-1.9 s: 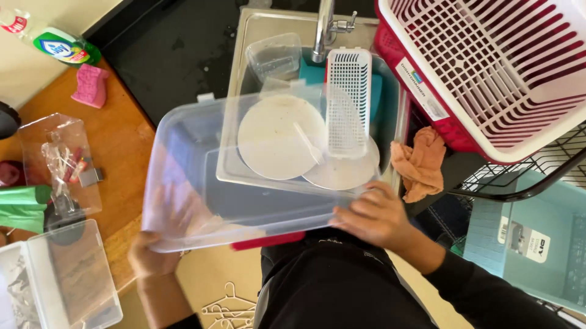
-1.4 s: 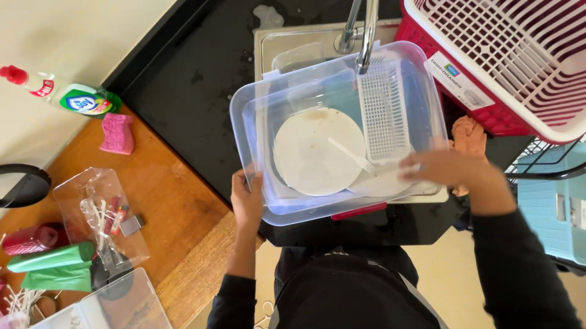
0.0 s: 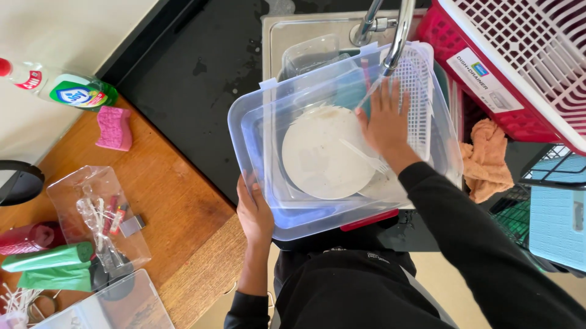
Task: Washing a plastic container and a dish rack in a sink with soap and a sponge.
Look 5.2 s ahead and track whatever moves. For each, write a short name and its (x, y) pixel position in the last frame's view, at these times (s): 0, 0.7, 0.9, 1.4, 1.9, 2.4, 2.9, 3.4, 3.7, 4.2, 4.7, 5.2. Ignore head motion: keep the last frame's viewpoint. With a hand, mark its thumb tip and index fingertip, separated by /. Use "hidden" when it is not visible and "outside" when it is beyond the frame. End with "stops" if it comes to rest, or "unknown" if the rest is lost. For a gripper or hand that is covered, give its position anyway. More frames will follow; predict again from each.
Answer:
clear plastic container with red handle: (343, 142) (345, 142) (345, 144) (352, 143) (356, 146) (354, 144) (357, 147) (356, 142) (355, 146) stops
left hand: (254, 183)/(243, 172) (264, 185)/(243, 171) (265, 185)/(243, 171) (269, 186)/(247, 171) (271, 187)/(249, 173) (271, 187)/(249, 173) (273, 188)/(252, 174) (273, 186)/(250, 174) stops
right hand: (359, 109)/(379, 83) (363, 109)/(368, 85) (309, 121)/(327, 98) (384, 95)/(388, 90) (308, 112)/(313, 85) (274, 124)/(278, 96) (345, 92)/(375, 84) (322, 139)/(316, 114) (319, 129)/(330, 104) (354, 131)/(352, 105) (317, 194)/(305, 162) (366, 132)/(370, 105)

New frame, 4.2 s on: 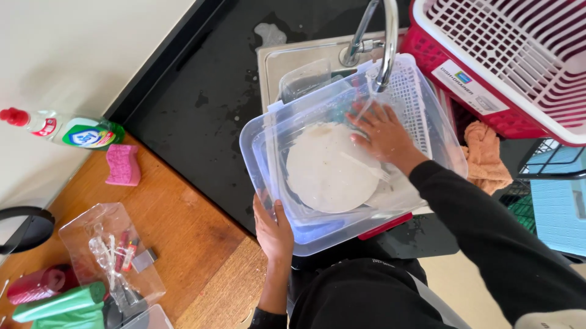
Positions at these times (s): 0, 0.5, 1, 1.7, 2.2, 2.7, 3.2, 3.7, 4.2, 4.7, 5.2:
clear plastic container with red handle: (353, 155) (354, 159) (356, 157) (360, 157) (361, 156) (357, 157) (370, 161) (370, 172) (372, 170) (396, 161) (501, 135)
chrome tap handle: (375, 44) (375, 44) (375, 44) (375, 44) (375, 44) (375, 44) (375, 44) (375, 44) (386, 27) (393, 30) (393, 30)
left hand: (278, 202)/(255, 192) (277, 200)/(257, 189) (278, 198)/(259, 188) (281, 196)/(263, 184) (281, 197)/(263, 184) (279, 197)/(262, 184) (286, 200)/(272, 180) (282, 206)/(272, 187) (287, 204)/(276, 184) (295, 193)/(287, 172) (352, 137)/(324, 121)
right hand: (352, 142)/(347, 117) (323, 205)/(308, 176) (364, 141)/(364, 116) (344, 133)/(338, 121) (280, 136)/(283, 136) (388, 107)/(392, 99) (458, 147)/(459, 139) (426, 76)/(427, 77) (376, 29)/(377, 22) (497, 163)/(514, 120) outside

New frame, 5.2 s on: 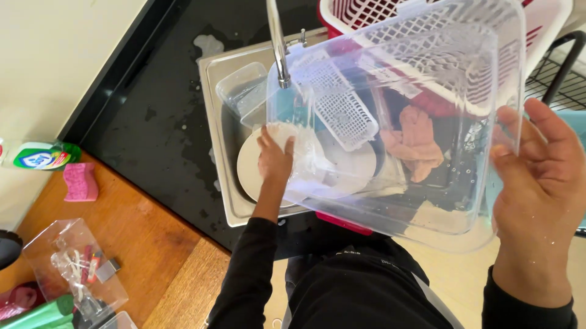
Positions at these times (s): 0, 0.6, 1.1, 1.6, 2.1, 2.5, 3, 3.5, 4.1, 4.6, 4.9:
clear plastic container with red handle: (398, 128) (403, 135) (404, 140) (408, 148) (414, 146) (414, 159) (377, 150) (323, 150) (324, 105) (254, 121) (223, 131)
left hand: (290, 141)/(263, 129) (322, 129)/(318, 106) (346, 122)/(338, 100) (336, 123)/(331, 102) (382, 129)/(378, 102) (360, 83)/(344, 52) (337, 96)/(321, 66) (328, 119)/(346, 96) (278, 168)/(259, 170) (268, 184)/(255, 169) (250, 195)/(224, 184)
right hand: (498, 149)/(530, 106) (495, 165)/(513, 138) (489, 176)/(509, 150) (491, 182)/(516, 164) (482, 172)/(524, 128) (492, 201)/(520, 151) (454, 190)/(474, 149) (411, 179)/(414, 145) (407, 131)/(421, 99) (349, 117)/(356, 86) (299, 160)/(299, 152)

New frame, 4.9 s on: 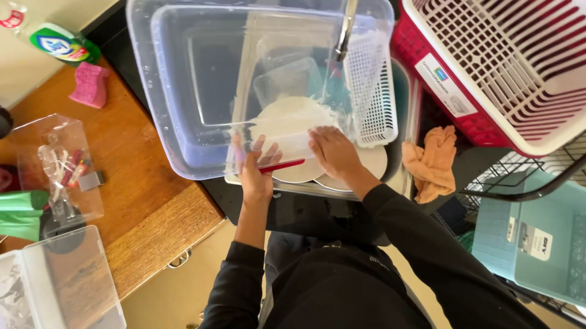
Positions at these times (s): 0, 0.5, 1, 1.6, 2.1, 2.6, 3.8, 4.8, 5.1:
clear plastic container with red handle: (256, 82) (308, 79) (351, 84) (407, 123) (416, 120) (427, 111) (469, 117) (486, 98) (428, 103)
left hand: (258, 154)/(236, 134) (277, 150)/(263, 130) (306, 148)/(302, 127) (320, 145)/(298, 142) (326, 152)/(325, 143) (350, 153)/(348, 143) (339, 132)/(330, 112) (339, 83)/(355, 65) (284, 95)/(298, 77)
right hand: (317, 140)/(319, 132) (323, 133)/(324, 130) (433, 120)/(458, 107) (458, 193)/(504, 153) (471, 185)/(504, 153) (471, 180)/(504, 155) (502, 194)/(541, 174) outside outside

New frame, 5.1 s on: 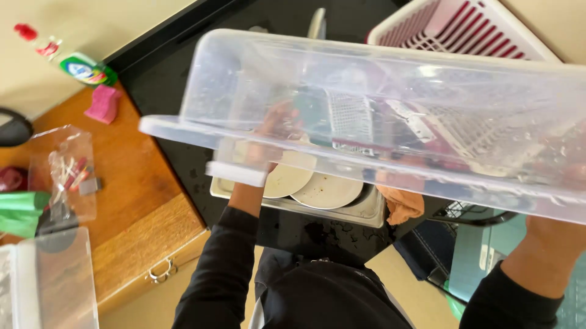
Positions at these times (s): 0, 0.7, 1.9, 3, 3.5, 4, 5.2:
clear plastic container with red handle: (385, 123) (230, 134) (229, 140) stops
green Joy dish soap bottle: (75, 62) (75, 62) (186, 77) (305, 178) (286, 175) (275, 149) (291, 132)
pink sponge: (103, 104) (103, 104) (103, 104) (105, 99) (122, 95) (223, 131) (220, 138)
left hand: (267, 116)/(282, 102) (130, 165)/(132, 166) (140, 40)/(118, 24) (120, 100)/(99, 84) (102, 101)/(94, 77) (193, 123)/(219, 117) (188, 126)/(218, 121)
right hand: (509, 147)/(525, 129) (292, 142)/(299, 134) (184, 114)/(196, 68) (302, 192)/(304, 163) (267, 171)/(281, 147) (236, 161)/(249, 139) (246, 136)/(256, 119)

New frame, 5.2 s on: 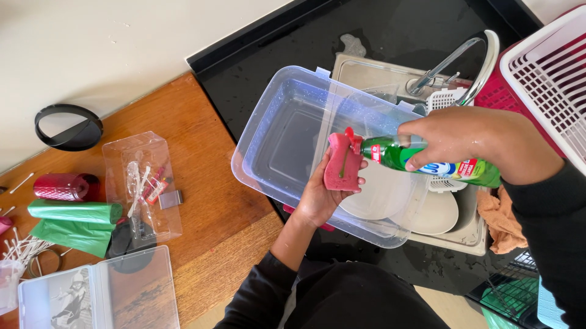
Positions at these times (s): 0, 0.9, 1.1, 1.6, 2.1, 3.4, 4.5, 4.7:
clear plastic container with red handle: (333, 157) (333, 157) (333, 157) (333, 157) (333, 157) (332, 157) (378, 169) (376, 167)
green Joy dish soap bottle: (430, 162) (231, 60) (230, 68) (224, 84) (226, 78) stops
pink sponge: (343, 163) (237, 209) (226, 218) (225, 210) (237, 191) (383, 157) (316, 136) (310, 138)
left hand: (323, 151)/(353, 146) (203, 205)/(219, 181) (194, 218)/(203, 195) (189, 207)/(200, 182) (204, 187)/(214, 164) (245, 161)/(242, 154) (276, 196)/(282, 182) (277, 195)/(283, 182)
right hand: (408, 170)/(407, 148) (210, 66)/(215, 40) (212, 77)/(211, 54) (198, 61)/(200, 30) (203, 63)/(173, 32) (402, 128)/(379, 147) (318, 161)/(309, 139) (309, 163)/(305, 143)

